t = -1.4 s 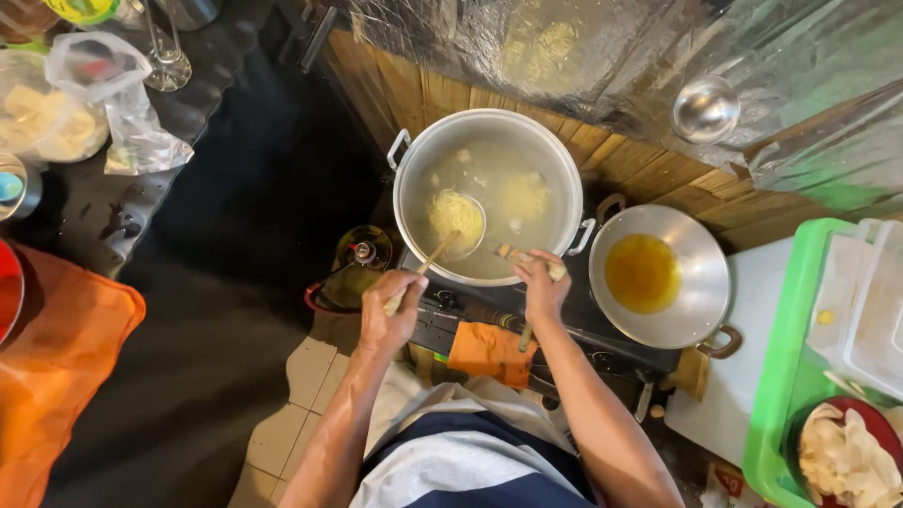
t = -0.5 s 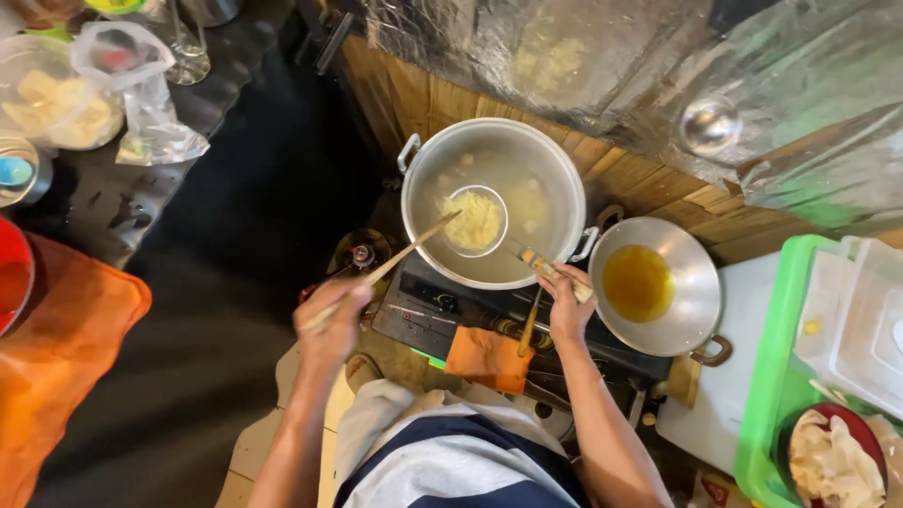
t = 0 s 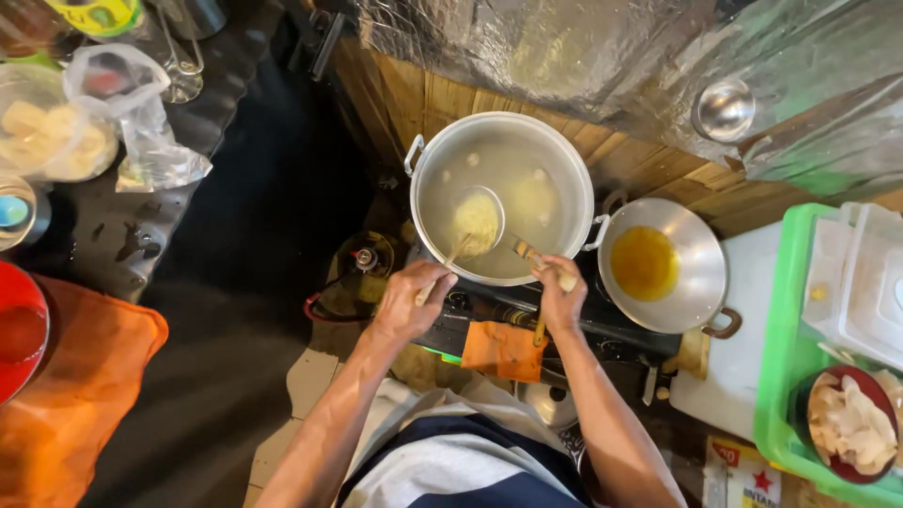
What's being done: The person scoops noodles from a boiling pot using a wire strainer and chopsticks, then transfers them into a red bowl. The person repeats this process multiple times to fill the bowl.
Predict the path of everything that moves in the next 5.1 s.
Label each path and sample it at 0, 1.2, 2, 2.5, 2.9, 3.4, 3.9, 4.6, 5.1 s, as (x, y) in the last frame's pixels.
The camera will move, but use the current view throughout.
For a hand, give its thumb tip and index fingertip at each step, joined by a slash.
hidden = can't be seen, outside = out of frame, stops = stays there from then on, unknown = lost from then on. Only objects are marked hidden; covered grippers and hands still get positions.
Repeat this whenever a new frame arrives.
long wooden chopsticks: (442, 270) (417, 262) (415, 267) (390, 268) (433, 270) (387, 272) (385, 264) (436, 262) (446, 264)
clump of yellow noodles: (476, 222) (474, 225) (469, 220) (485, 197) (473, 222) (478, 212) (485, 196) (478, 222) (476, 226)
left hand: (450, 275)/(450, 267) (413, 287)/(414, 280) (401, 277)/(403, 271) (326, 300)/(335, 301) (437, 286)/(436, 280) (345, 289)/(350, 290) (323, 293)/(331, 295) (443, 281)/(443, 270) (453, 285)/(453, 278)
right hand: (552, 265)/(548, 258) (545, 270)/(542, 262) (563, 266)/(561, 260) (599, 285)/(597, 275) (540, 267)/(536, 258) (593, 287)/(592, 279) (602, 284)/(599, 276) (554, 269)/(552, 260) (545, 261)/(542, 254)

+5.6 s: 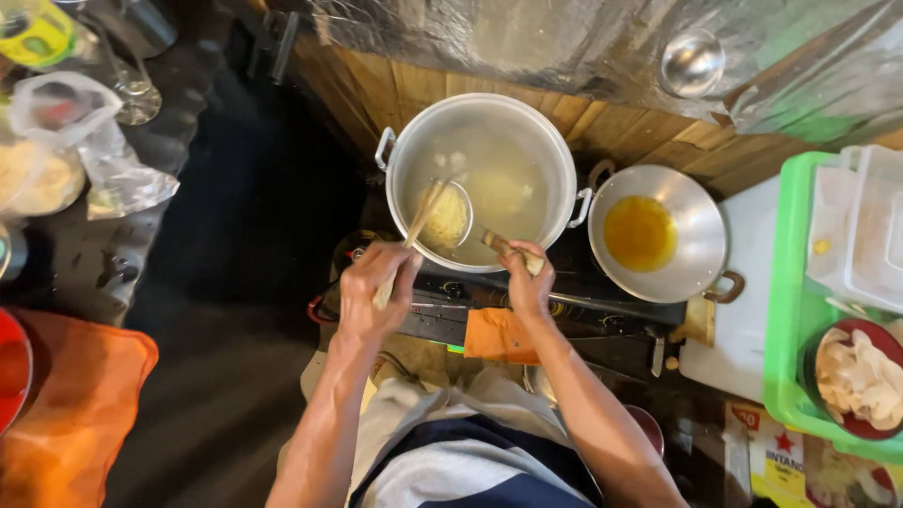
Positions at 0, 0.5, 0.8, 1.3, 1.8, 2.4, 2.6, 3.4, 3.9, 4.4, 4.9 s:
long wooden chopsticks: (412, 237) (474, 196) (469, 190) (461, 198) (472, 190) (469, 192) (469, 193) (381, 233) (394, 246) stops
clump of yellow noodles: (443, 216) (446, 203) (440, 202) (431, 197) (429, 198) (426, 198) (425, 196) (434, 195) (436, 201) stops
left hand: (419, 255)/(417, 249) (464, 193)/(466, 191) (460, 197)/(463, 192) (465, 193)/(470, 188) (454, 195)/(457, 190) (449, 193)/(451, 190) (449, 194)/(452, 188) (378, 246)/(377, 239) (389, 257)/(389, 252) (393, 262)/(392, 256) (400, 271)/(398, 263)
right hand: (515, 251)/(513, 244) (516, 261)/(512, 252) (516, 258)/(513, 249) (521, 255)/(518, 248) (524, 255)/(522, 247) (525, 253)/(523, 246) (526, 252)/(525, 246) (515, 234)/(512, 227) (515, 235)/(512, 228) (523, 228)/(523, 224) (523, 228)/(527, 226)

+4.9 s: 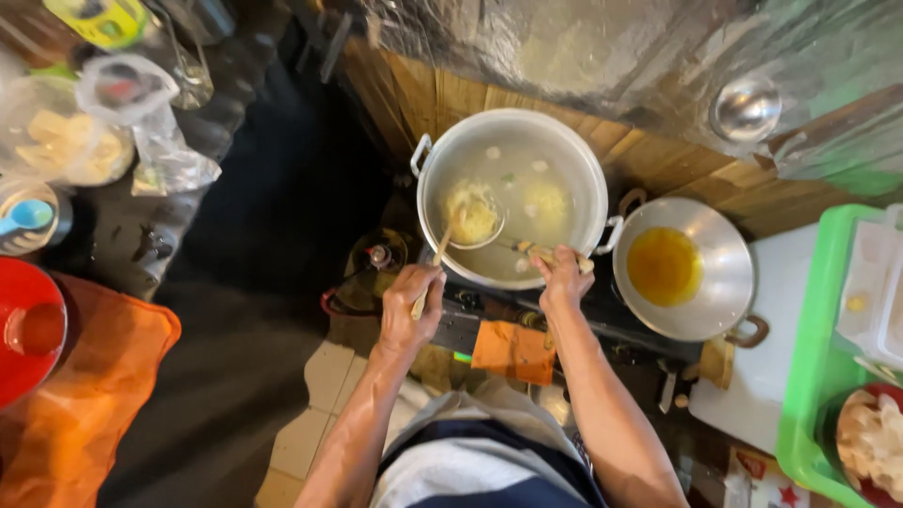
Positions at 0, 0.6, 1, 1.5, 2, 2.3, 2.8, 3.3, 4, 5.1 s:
long wooden chopsticks: (439, 254) (450, 258) (448, 259) (450, 261) (407, 262) (406, 267) (428, 261) (398, 266) (416, 250) (463, 238)
wire strainer with wooden handle: (502, 238) (510, 224) (512, 226) (510, 230) (510, 232) (528, 220) (508, 236) (523, 226) (515, 223) (506, 234)
clump of yellow noodles: (471, 213) (473, 205) (472, 210) (479, 214) (479, 212) (486, 187) (476, 222) (480, 194) (480, 206) (473, 208)
left hand: (439, 278)/(439, 270) (450, 274)/(450, 267) (447, 274)/(447, 268) (449, 277)/(451, 268) (386, 269)/(391, 265) (349, 298)/(358, 297) (425, 275)/(425, 268) (344, 296)/(353, 297) (415, 274)/(415, 266) (460, 257)/(461, 250)
right hand: (562, 247)/(565, 246) (560, 234)/(559, 231) (562, 238)/(562, 232) (560, 244)/(558, 238) (577, 255)/(577, 249) (621, 274)/(618, 265) (551, 250)/(547, 245) (614, 284)/(614, 277) (565, 253)/(563, 247) (550, 255)/(549, 249)

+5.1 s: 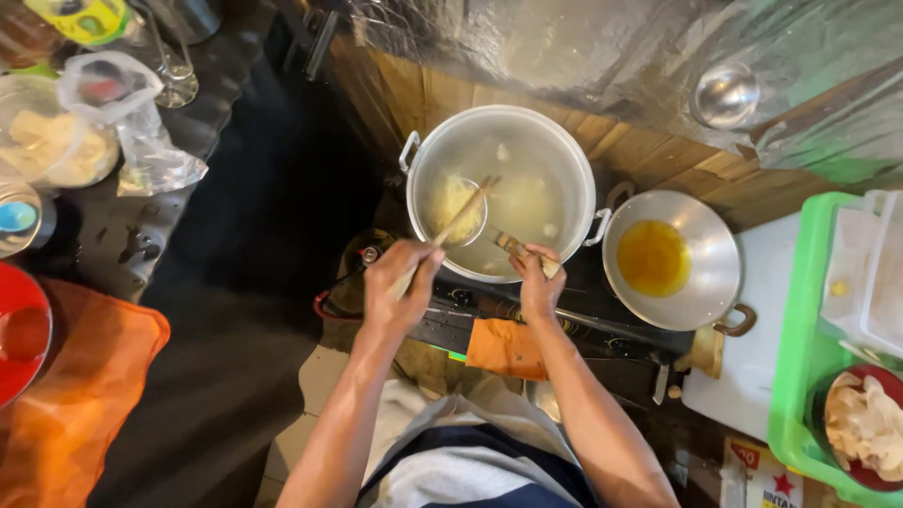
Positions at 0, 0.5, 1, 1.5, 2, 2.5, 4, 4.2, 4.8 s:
long wooden chopsticks: (443, 236) (489, 217) (493, 218) (420, 236) (419, 245) (417, 248) (377, 257) (372, 265) (417, 252)
wire strainer with wooden handle: (488, 233) (493, 240) (492, 239) (491, 220) (485, 225) (488, 223) (496, 228) (498, 214) (496, 218)
clump of yellow noodles: (454, 209) (454, 201) (454, 202) (457, 204) (457, 208) (458, 206) (458, 203) (457, 188) (464, 202)
left hand: (441, 254)/(441, 247) (479, 216)/(482, 213) (480, 220)/(483, 216) (427, 260)/(426, 251) (425, 258)/(423, 252) (416, 264)/(418, 257) (351, 274)/(352, 271) (317, 297)/(319, 297) (420, 274)/(421, 269)
right hand: (532, 252)/(531, 246) (538, 262)/(538, 257) (541, 257)/(543, 252) (517, 249)/(515, 243) (520, 242)/(519, 237) (537, 239)/(535, 235) (563, 255)/(562, 251) (583, 262)/(582, 255) (533, 251)/(529, 243)

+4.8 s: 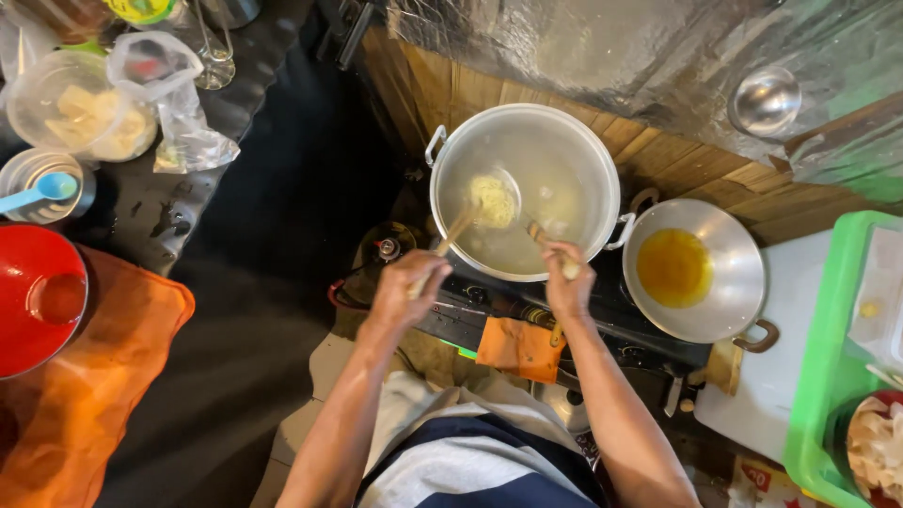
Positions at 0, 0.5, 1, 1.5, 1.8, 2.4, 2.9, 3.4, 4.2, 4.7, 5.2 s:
long wooden chopsticks: (444, 247) (463, 258) (463, 263) (461, 259) (460, 260) (409, 260) (404, 253) (421, 243) (391, 258) (463, 255) (460, 250)
wire strainer with wooden handle: (522, 219) (521, 224) (519, 235) (519, 230) (524, 221) (536, 223) (534, 224) (522, 223) (546, 210) (526, 231) (537, 225)
clump of yellow noodles: (491, 200) (487, 198) (485, 209) (485, 205) (490, 202) (495, 195) (494, 204) (487, 199) (506, 174) (494, 212) (496, 210)
left hand: (445, 270)/(447, 264) (465, 281)/(465, 273) (468, 286)/(467, 278) (467, 285)/(465, 277) (466, 288)/(465, 279) (361, 280)/(368, 281) (377, 267)/(380, 263) (406, 253)/(410, 248) (347, 278)/(354, 277) (457, 270)/(457, 263) (453, 265)/(454, 257)
right hand: (557, 254)/(554, 245) (570, 239)/(572, 235) (577, 240)/(578, 241) (570, 240)/(569, 236) (570, 243)/(571, 238) (617, 273)/(617, 265) (604, 257)/(603, 252) (581, 255)/(581, 249) (628, 264)/(630, 257) (564, 253)/(563, 247) (571, 249)/(570, 242)

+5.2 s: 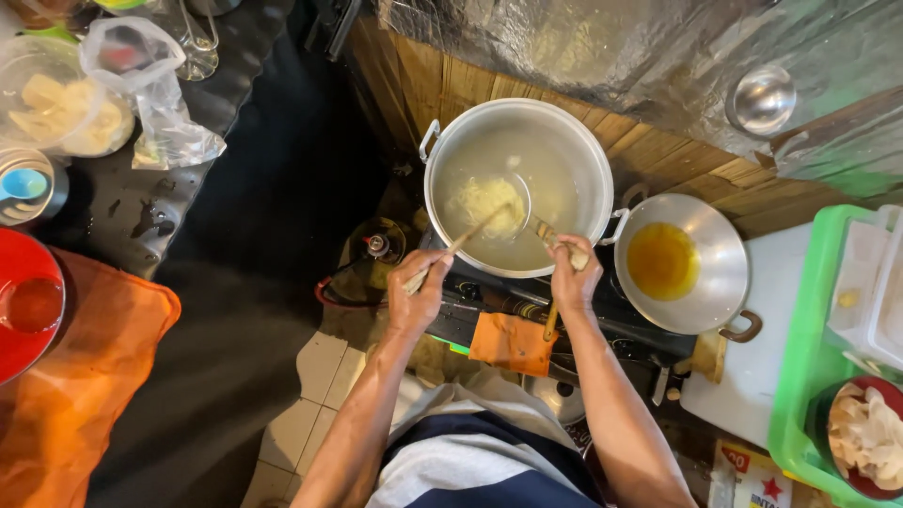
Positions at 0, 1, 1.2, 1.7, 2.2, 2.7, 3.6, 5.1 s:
long wooden chopsticks: (456, 246) (426, 245) (446, 250) (408, 250) (408, 245) (454, 260) (454, 262) (402, 255)
wire strainer with wooden handle: (531, 220) (543, 223) (526, 229) (533, 215) (531, 227) (520, 232) (514, 234) (522, 211)
clump of yellow noodles: (490, 205) (504, 200) (497, 212) (496, 187) (493, 205) (487, 212) (480, 215) (482, 181)
left hand: (449, 260)/(450, 252) (411, 263)/(413, 257) (436, 261)/(440, 255) (353, 277)/(361, 277) (378, 261)/(381, 256) (454, 276)/(453, 269) (453, 275)/(454, 268) (347, 284)/(355, 285)
right hand: (564, 243)/(563, 236) (611, 258)/(612, 253) (575, 252)/(575, 245) (616, 276)/(616, 269) (596, 261)/(596, 255) (567, 253)/(566, 247) (569, 252)/(571, 248) (611, 269)/(611, 261)

